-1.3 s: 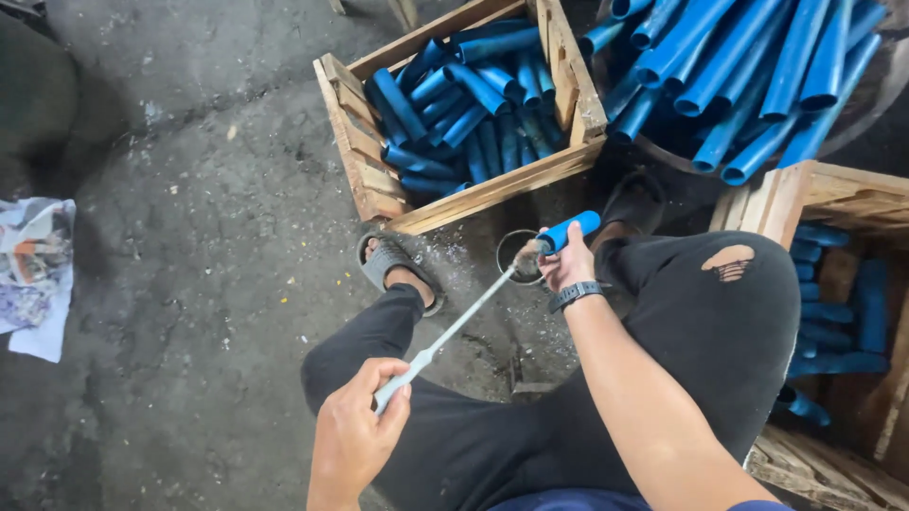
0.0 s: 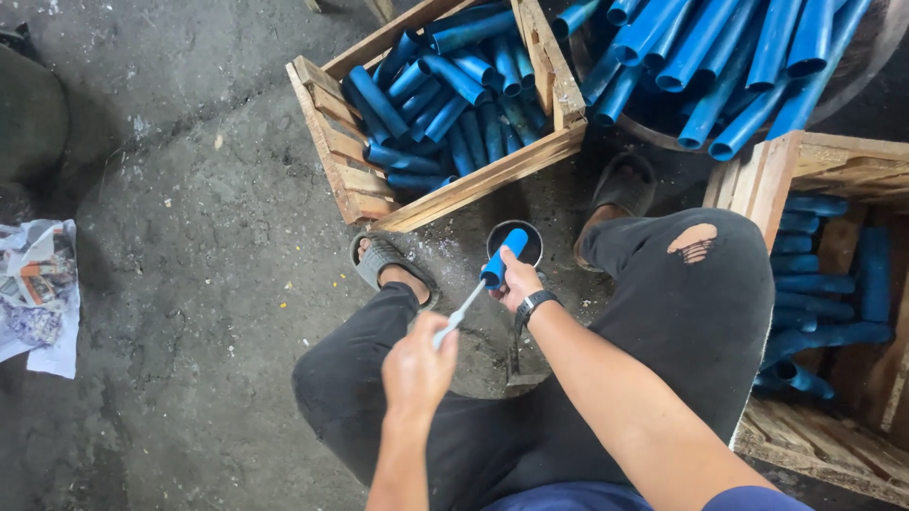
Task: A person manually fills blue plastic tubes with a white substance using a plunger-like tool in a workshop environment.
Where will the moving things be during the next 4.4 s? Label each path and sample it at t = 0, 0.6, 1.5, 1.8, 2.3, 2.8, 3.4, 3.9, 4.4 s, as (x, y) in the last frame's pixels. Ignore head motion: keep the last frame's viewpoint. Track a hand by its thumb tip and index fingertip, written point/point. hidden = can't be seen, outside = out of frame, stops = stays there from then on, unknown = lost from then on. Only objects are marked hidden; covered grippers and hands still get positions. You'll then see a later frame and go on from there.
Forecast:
long metal plunger rod with swab tip: (463, 309) (457, 323) (461, 322) (428, 343) (471, 304) (407, 329) (433, 305) (428, 275) (428, 258)
blue plastic tube: (504, 258) (510, 253) (515, 258) (515, 247) (500, 258) (590, 173) (847, 300) hidden hidden
left hand: (452, 338)/(443, 330) (434, 373)/(430, 362) (434, 369)/(430, 361) (387, 395)/(390, 393) (459, 325)/(452, 328) (333, 409)/(343, 400) (390, 342)/(391, 338) (402, 312)/(396, 307) (409, 298)/(402, 297)
right hand: (502, 247)/(499, 264) (505, 242)/(502, 261) (507, 245)/(507, 266) (509, 239)/(509, 261) (490, 254)/(487, 264) (577, 176)/(565, 175) (822, 283)/(817, 291) (594, 43)/(596, 28) (471, 85)/(477, 86)

